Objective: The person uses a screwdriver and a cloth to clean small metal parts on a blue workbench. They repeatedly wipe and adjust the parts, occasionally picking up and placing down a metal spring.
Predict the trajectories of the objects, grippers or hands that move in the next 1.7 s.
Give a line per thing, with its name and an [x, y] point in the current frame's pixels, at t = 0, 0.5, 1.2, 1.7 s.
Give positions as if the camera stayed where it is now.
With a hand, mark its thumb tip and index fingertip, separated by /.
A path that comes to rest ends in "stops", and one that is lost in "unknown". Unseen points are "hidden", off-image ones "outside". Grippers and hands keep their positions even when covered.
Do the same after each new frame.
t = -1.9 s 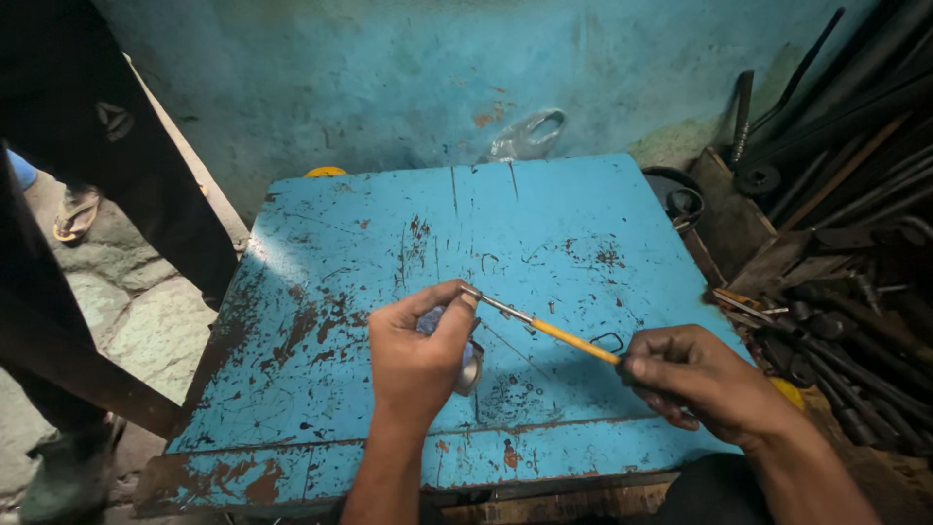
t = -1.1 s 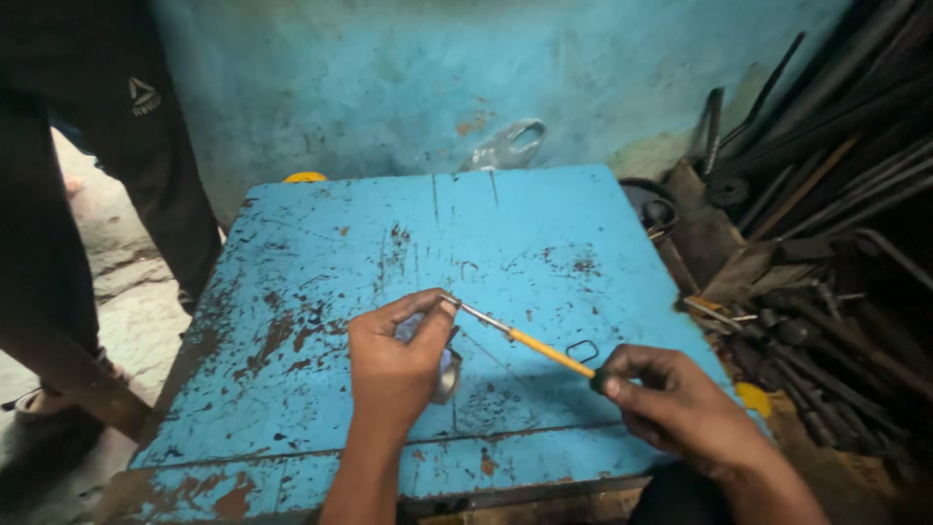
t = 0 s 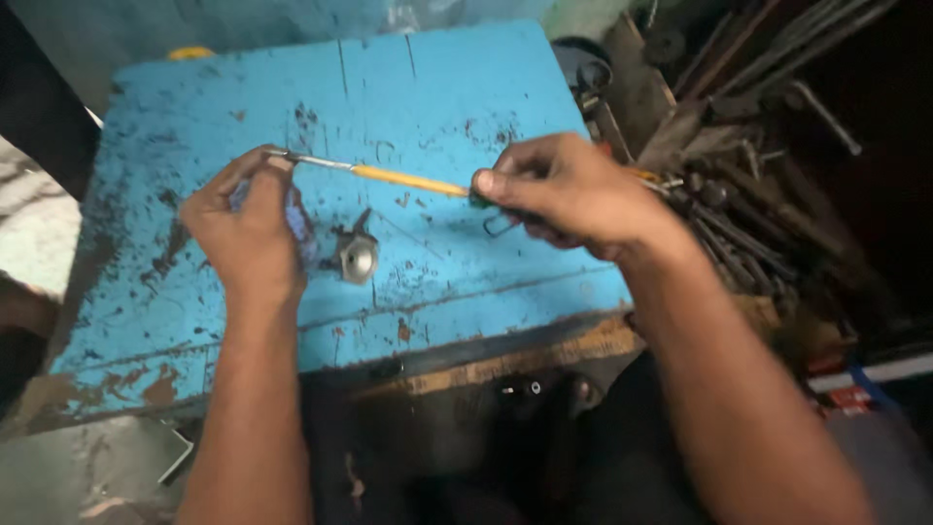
screwdriver with green handle and yellow shaft: [434, 185] [460, 213] [451, 211] [449, 217]
blue-purple cloth: [294, 216] [303, 201] [271, 200] [262, 204]
small metal screw-like part: [283, 155] [338, 171] [300, 163] [296, 167]
left hand: [281, 159]/[290, 151] [331, 165]/[328, 161] [296, 171]/[307, 165] [290, 173]/[293, 163]
right hand: [478, 174]/[496, 210] [490, 195]/[493, 246] [500, 196]/[493, 237] [490, 222]/[489, 242]

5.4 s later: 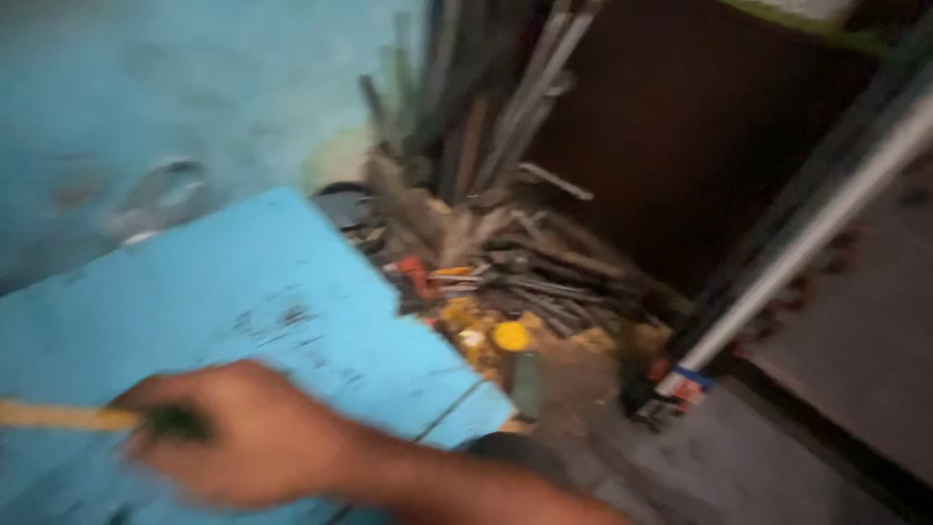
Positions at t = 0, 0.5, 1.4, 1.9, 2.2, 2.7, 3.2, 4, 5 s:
screwdriver with green handle and yellow shaft: [66, 417] [195, 402] [186, 409] [193, 412] [198, 413] [191, 404] [189, 405] [197, 402] [207, 407]
left hand: [18, 427]/[34, 414] outside outside outside outside outside outside outside outside
right hand: [148, 454]/[125, 417] [249, 409]/[231, 383] [254, 400]/[238, 384] [253, 395]/[240, 392] [253, 394]/[242, 391] [250, 395]/[240, 389] [248, 392]/[237, 387] [247, 387]/[284, 410] [248, 374]/[289, 416]

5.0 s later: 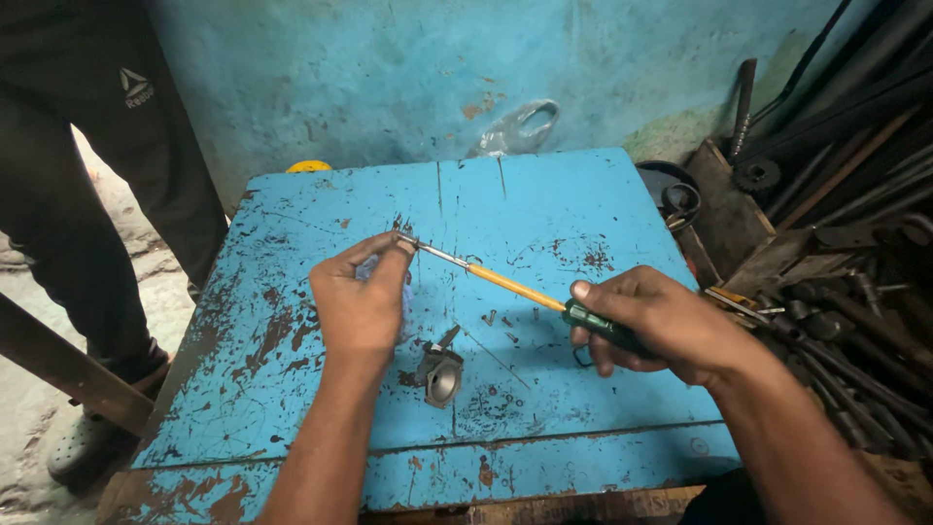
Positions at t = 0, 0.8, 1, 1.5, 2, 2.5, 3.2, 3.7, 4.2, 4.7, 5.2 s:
screwdriver with green handle and yellow shaft: [534, 296] [536, 283] [522, 273] [501, 271] [509, 279] [517, 282] [531, 279] [532, 289] [536, 285] [538, 284] [535, 294]
blue-purple cloth: [404, 299] [373, 267] [406, 293] [404, 307] [386, 308] [401, 294] [409, 300] [412, 300] [409, 296] [415, 286] [415, 305]
left hand: [404, 244]/[407, 237] [404, 243]/[405, 234] [404, 238]/[407, 232] [405, 254]/[408, 256] [396, 245]/[405, 247] [397, 252]/[397, 244] [407, 253]/[410, 248] [412, 249]/[412, 240] [411, 248]/[413, 239] [415, 251]/[414, 240] [416, 257]/[418, 249]
right hand: [579, 287]/[581, 336] [574, 297]/[581, 305] [620, 229]/[583, 264] [673, 228]/[616, 233] [628, 229]/[588, 245] [564, 295]/[559, 296] [574, 298]/[577, 305] [563, 309]/[575, 314] [569, 300]/[573, 305] [570, 304]/[582, 310] [575, 304]/[575, 318]

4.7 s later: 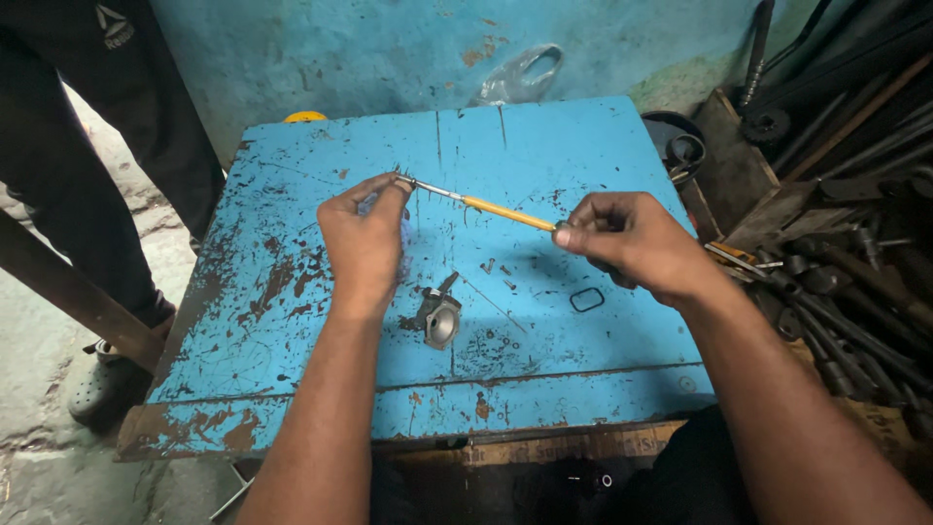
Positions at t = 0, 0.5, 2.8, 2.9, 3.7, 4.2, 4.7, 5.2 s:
screwdriver with green handle and yellow shaft: [528, 220] [525, 231] hidden [557, 189] [493, 208] [523, 163] [534, 165] [536, 165]
blue-purple cloth: [402, 223] [403, 242] hidden hidden [378, 238] [446, 233] [460, 239] [459, 239]
small metal screw-like part: [405, 179] [407, 183] hidden hidden [374, 170] [492, 216] [499, 217] [506, 213]
right hand: [559, 239]/[572, 247] [564, 240]/[565, 256] [578, 186]/[607, 152] [585, 185]/[602, 157] [528, 232]/[522, 213] [512, 224]/[501, 228] [511, 221]/[518, 235] [514, 220]/[515, 234]

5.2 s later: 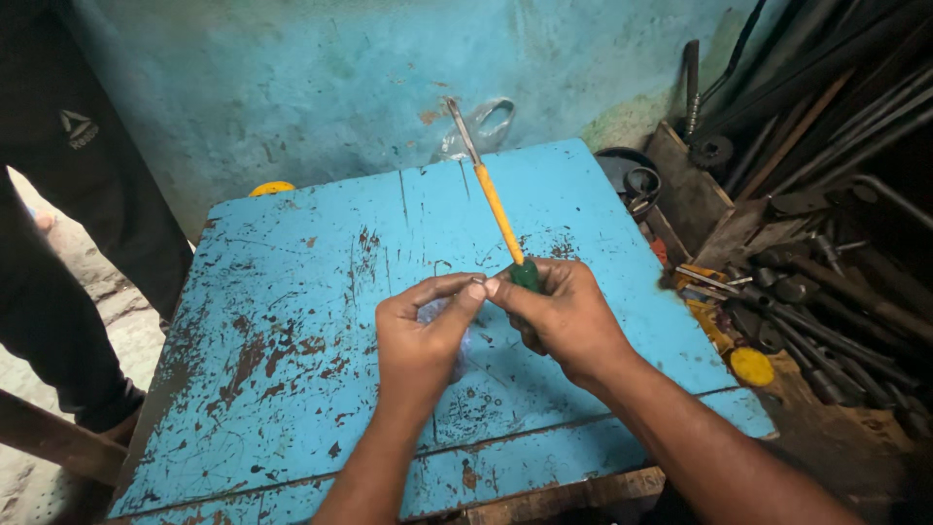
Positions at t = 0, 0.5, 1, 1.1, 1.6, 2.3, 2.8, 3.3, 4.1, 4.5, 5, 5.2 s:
screwdriver with green handle and yellow shaft: [506, 230] [502, 234] [477, 266] [477, 270] [468, 277] [488, 277] [488, 281] [484, 291] [491, 286] [484, 292] stops
blue-purple cloth: [437, 314] [434, 307] [373, 299] [368, 301] [368, 307] stops
small metal screw-like part: [483, 281] [474, 281] [354, 242] [349, 240] [348, 248] [363, 252] stops
left hand: [478, 290]/[481, 280] [465, 287]/[473, 282] [353, 250]/[370, 255] [347, 247]/[365, 254] [345, 251]/[357, 254] [358, 260]/[363, 252] [353, 260]/[361, 251] stops
right hand: [491, 288]/[494, 300] [488, 290]/[490, 302] [513, 297]/[506, 272] [513, 298]/[502, 270] [508, 305]/[493, 272] [522, 296]/[511, 276] [532, 289]/[529, 301] [527, 284]/[527, 321] [526, 296]/[533, 307] [521, 294]/[535, 318] [521, 293]/[533, 319] [537, 270]/[537, 324]

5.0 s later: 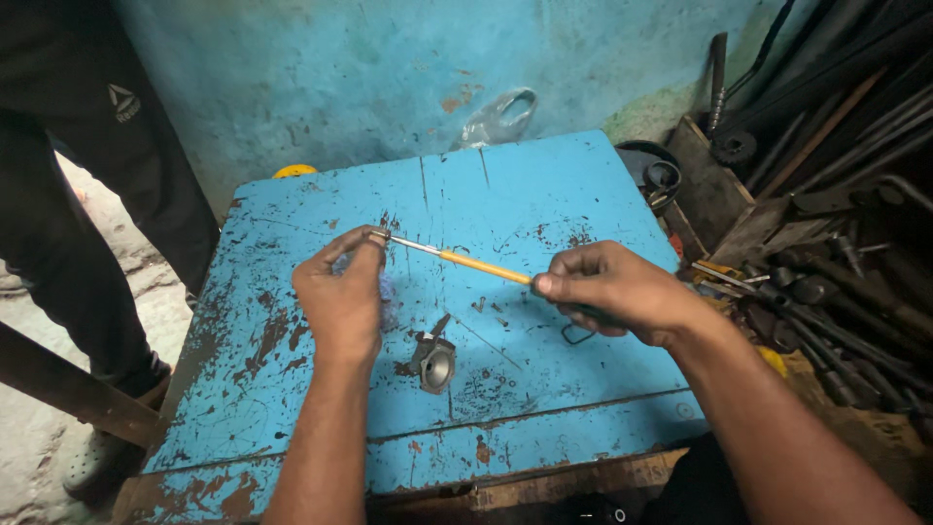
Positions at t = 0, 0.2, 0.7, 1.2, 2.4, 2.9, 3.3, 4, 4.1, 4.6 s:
screwdriver with green handle and yellow shaft: [501, 271] [503, 270] [500, 272] [507, 275] [504, 288] [521, 303] [525, 309] [533, 308] stops
blue-purple cloth: [385, 292] [383, 287] [381, 286] [387, 284] [363, 264] [381, 267] [389, 271] [395, 274] [395, 272] [402, 277]
small metal screw-like part: [379, 235] [381, 232] [376, 231] [383, 231] [401, 239] [419, 244] [427, 249] [434, 252] stops
left hand: [377, 237]/[380, 228] [376, 234]/[378, 227] [374, 237]/[375, 228] [379, 237]/[381, 229] [396, 243]/[399, 237] [414, 246]/[417, 241] [419, 252]/[426, 245] [429, 254]/[434, 251] stops
right hand: [541, 276]/[551, 303] [558, 253]/[555, 308] [547, 255]/[554, 319] [546, 265]/[564, 316] [530, 301]/[524, 317] [524, 305]/[522, 326] [518, 331]/[543, 323] [514, 334]/[532, 324] [512, 323]/[518, 328] [520, 309]/[525, 320]

